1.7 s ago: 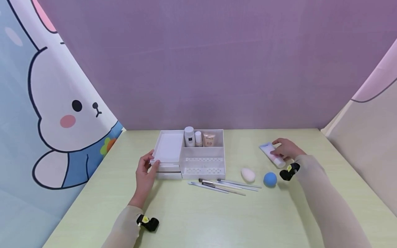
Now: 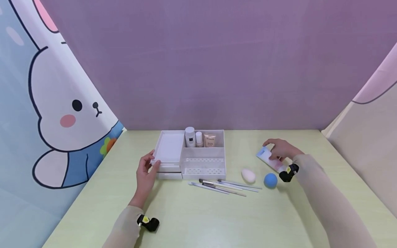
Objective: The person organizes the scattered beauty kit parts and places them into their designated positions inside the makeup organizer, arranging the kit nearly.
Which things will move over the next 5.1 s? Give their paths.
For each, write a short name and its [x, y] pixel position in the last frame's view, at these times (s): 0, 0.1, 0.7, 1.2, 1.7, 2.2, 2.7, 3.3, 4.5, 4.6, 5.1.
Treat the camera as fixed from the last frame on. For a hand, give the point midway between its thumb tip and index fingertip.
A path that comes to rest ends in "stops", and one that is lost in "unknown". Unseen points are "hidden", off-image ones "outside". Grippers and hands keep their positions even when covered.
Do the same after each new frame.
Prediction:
white, blue and pink cosmetic tube: [270, 159] [270, 159] [269, 153] [258, 140] [245, 133] [230, 131] [223, 131] [220, 132] [218, 136] stops
right hand: [266, 153] [266, 153] [264, 145] [259, 131] [247, 126] [236, 126] [227, 127] [224, 129] [220, 134] stops

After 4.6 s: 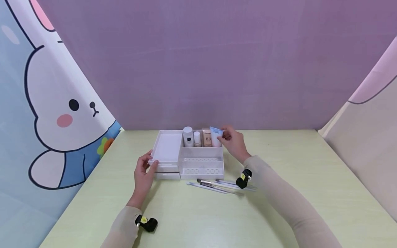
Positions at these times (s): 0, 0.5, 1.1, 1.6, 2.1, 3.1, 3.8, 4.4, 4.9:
pale pink makeup sponge: [246, 175] [246, 175] [246, 175] [246, 175] [246, 175] [246, 175] [246, 175] [245, 175] [242, 167]
right hand: [218, 134] [219, 137] [220, 136] [225, 136] [232, 143] [242, 164] [245, 175] [245, 174] [242, 166]

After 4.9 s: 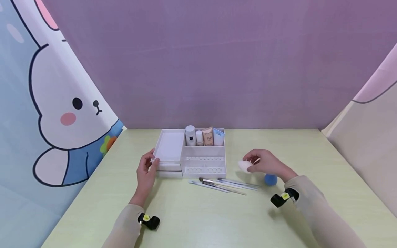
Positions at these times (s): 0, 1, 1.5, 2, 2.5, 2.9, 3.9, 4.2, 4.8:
pale pink makeup sponge: [245, 166] [221, 160] [207, 164] [198, 166] stops
right hand: [245, 166] [221, 161] [206, 164] [198, 166] [195, 167] [194, 168] [206, 163] [214, 160] [237, 158]

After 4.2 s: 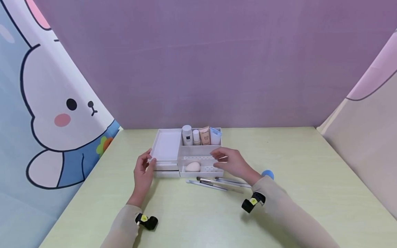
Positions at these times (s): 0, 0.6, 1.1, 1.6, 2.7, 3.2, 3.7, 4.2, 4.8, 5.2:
blue makeup sponge: [268, 175] [268, 175] [268, 175] [269, 177] [262, 172] [261, 170] [248, 160] [230, 158] [215, 161] [211, 162]
right hand: [211, 160] [234, 157] [253, 160] [265, 165] [261, 174] [258, 171] [246, 161] [228, 159] [213, 162] [209, 164]

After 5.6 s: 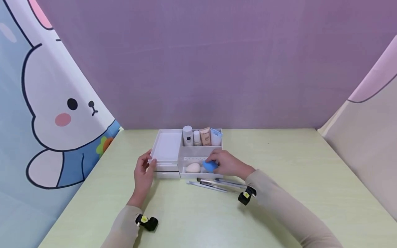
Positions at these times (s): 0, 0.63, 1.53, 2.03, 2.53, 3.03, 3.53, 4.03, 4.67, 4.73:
right hand: [208, 167] [209, 169] [214, 163] [234, 166] [240, 182] [241, 183] stops

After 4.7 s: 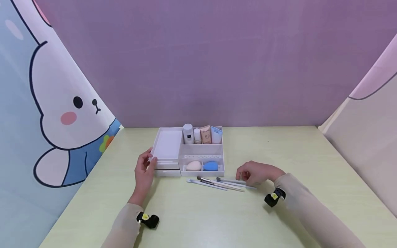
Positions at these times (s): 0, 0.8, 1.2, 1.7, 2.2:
white-handled makeup brush: [234, 180] [228, 166] [223, 160] [209, 158] [192, 157]
right hand: [243, 182] [234, 172] [225, 166] [210, 164] [192, 162]

